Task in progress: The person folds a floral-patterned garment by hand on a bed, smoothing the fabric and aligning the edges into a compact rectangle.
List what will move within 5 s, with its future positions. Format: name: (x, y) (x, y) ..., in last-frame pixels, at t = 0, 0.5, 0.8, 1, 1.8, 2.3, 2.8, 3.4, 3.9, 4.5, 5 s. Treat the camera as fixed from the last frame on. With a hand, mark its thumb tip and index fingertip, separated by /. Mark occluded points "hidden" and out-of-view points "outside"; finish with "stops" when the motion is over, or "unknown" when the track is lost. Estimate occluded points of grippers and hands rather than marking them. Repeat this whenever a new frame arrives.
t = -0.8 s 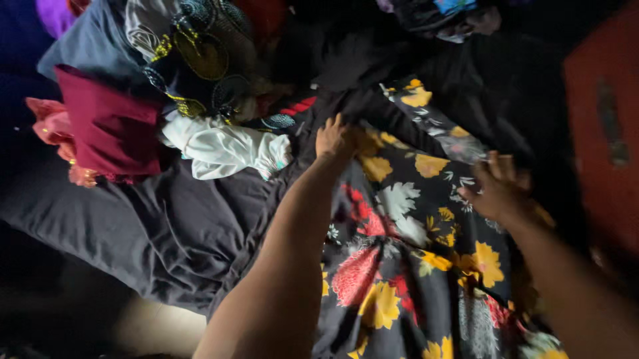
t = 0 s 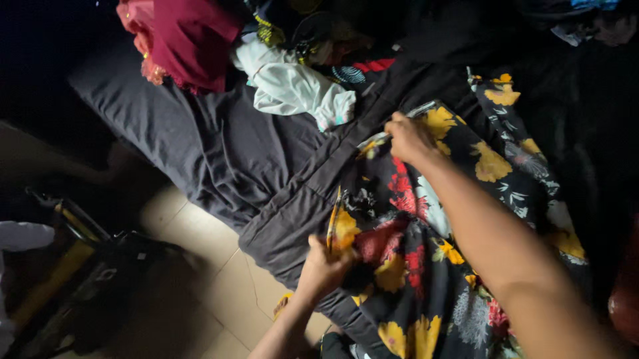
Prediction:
black floral-patterned garment: (444, 244) (420, 229) (442, 232) (437, 233) (422, 253) (419, 304) (409, 300) (418, 258) (436, 293) (413, 277) (421, 267)
left hand: (344, 251)/(327, 244) (291, 216)/(276, 215) (315, 175)/(296, 167) (327, 175)/(317, 164) (276, 229)/(267, 236) (261, 264)/(261, 261) (319, 196)/(326, 196) (404, 352)/(400, 344) outside (338, 241)/(338, 265) (325, 228)/(309, 219)
right hand: (397, 142)/(390, 135) (377, 110)/(369, 92) (359, 172)/(360, 163) (363, 194)/(365, 183) outside outside outside outside outside (473, 334)/(472, 337) (498, 341)/(503, 343)

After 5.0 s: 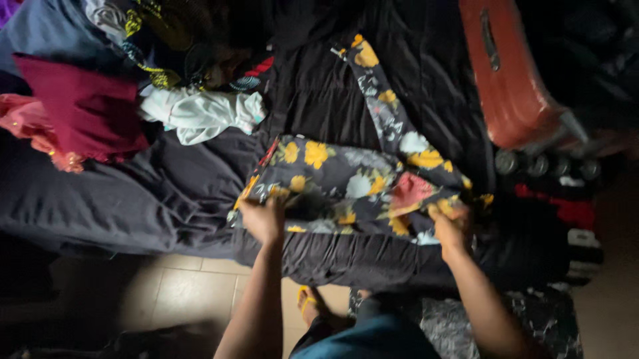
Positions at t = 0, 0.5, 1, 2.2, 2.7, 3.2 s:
black floral-patterned garment: (354, 187) (348, 197) (365, 192) (412, 195) (382, 189) (417, 199)
left hand: (270, 198)/(255, 199) (337, 168)/(326, 162) (320, 157)/(316, 145) (323, 216)/(293, 209) (360, 202)/(338, 186) (417, 207)/(405, 179)
right hand: (430, 208)/(434, 208) (376, 90)/(381, 86) (362, 203)/(350, 190) (497, 195)/(492, 188) (413, 181)/(424, 172) (457, 209)/(463, 194)

